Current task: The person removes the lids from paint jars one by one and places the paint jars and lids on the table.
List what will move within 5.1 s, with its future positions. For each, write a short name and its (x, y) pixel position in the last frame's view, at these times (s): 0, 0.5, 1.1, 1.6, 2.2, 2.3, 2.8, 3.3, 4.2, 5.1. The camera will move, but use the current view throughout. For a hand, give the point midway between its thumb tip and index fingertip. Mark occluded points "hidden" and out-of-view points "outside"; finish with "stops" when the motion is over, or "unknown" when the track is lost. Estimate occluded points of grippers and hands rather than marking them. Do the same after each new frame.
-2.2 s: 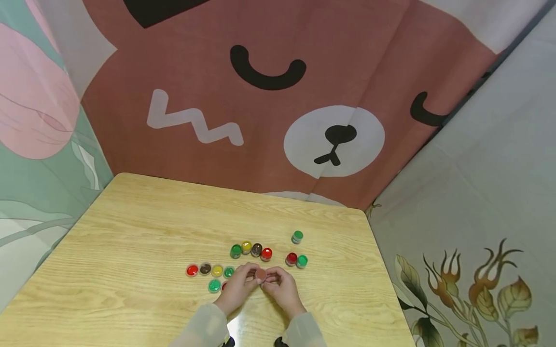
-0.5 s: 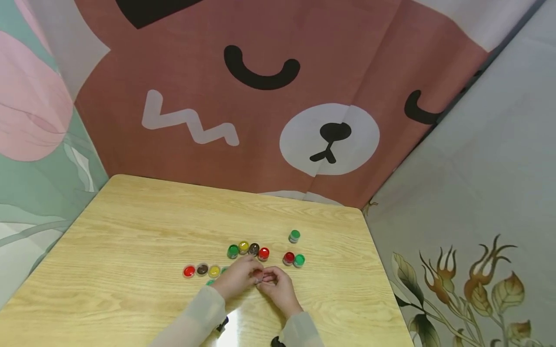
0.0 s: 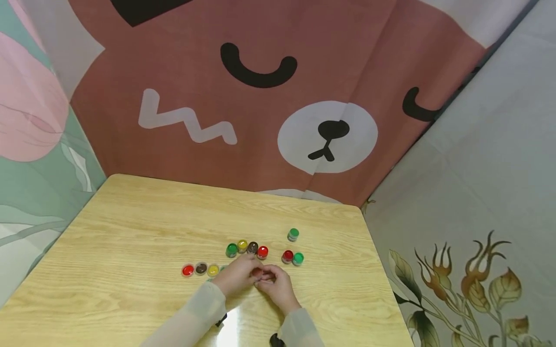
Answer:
brown paint jar: (258, 278) (257, 277) (257, 276) (256, 275) (256, 275) (257, 275) (255, 276) (269, 275) (311, 268) (309, 262)
brown paint jar lid: (256, 273) (256, 272) (256, 271) (256, 270) (255, 270) (256, 270) (243, 265) (211, 267) (188, 283) (197, 286)
left hand: (264, 274) (262, 276) (261, 274) (255, 273) (261, 273) (262, 273) (251, 268) (223, 267) (197, 287) (200, 288)
right hand: (260, 277) (259, 278) (258, 277) (257, 276) (260, 277) (260, 277) (258, 278) (272, 276) (313, 270) (311, 263)

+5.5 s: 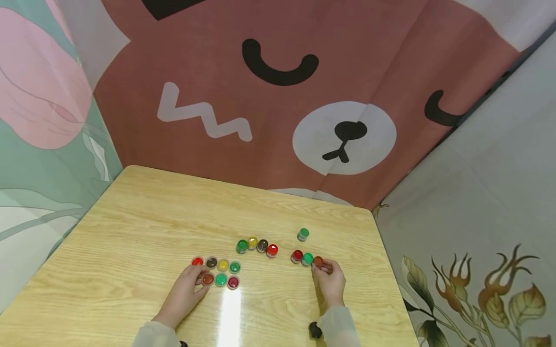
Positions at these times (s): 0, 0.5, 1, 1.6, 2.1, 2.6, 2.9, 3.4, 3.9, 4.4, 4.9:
left hand: (211, 281) (210, 281) (210, 281) (235, 257) (286, 242) (295, 234) (299, 232) (301, 233) (298, 232) (294, 227) (293, 234)
right hand: (320, 265) (320, 265) (321, 264) (332, 254) (325, 238) (318, 233) (314, 235) (310, 236) (307, 235) (301, 229) (300, 238)

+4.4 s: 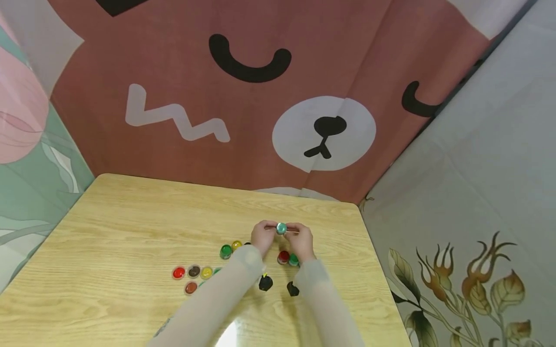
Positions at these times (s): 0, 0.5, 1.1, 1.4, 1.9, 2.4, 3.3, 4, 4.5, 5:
green paint jar: (281, 231) (278, 239) (270, 266) (263, 277) (258, 282) stops
green paint jar lid: (281, 227) (278, 236) (270, 263) (263, 274) (258, 278) stops
left hand: (279, 228) (277, 236) (268, 263) (263, 273) (257, 278) stops
right hand: (287, 230) (284, 239) (276, 266) (269, 278) (262, 283) stops

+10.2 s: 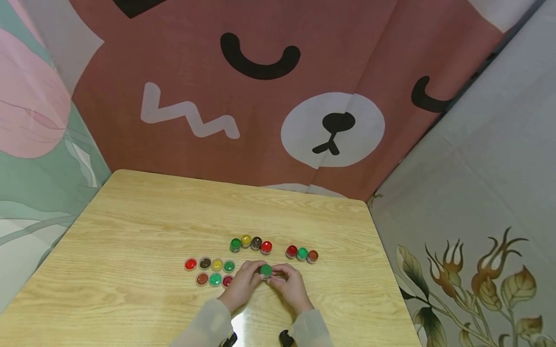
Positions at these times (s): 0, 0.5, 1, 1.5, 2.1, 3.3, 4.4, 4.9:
green paint jar: (266, 275) (265, 275) (265, 275) (266, 275) (265, 275) (265, 275) (291, 271) (312, 270)
green paint jar lid: (266, 270) (265, 270) (265, 269) (266, 270) (265, 270) (264, 268) (207, 266) (184, 271)
left hand: (267, 270) (268, 271) (267, 266) (273, 273) (274, 273) (271, 268) (214, 265) (189, 272)
right hand: (269, 276) (270, 275) (270, 275) (269, 275) (268, 275) (267, 275) (294, 273) (314, 272)

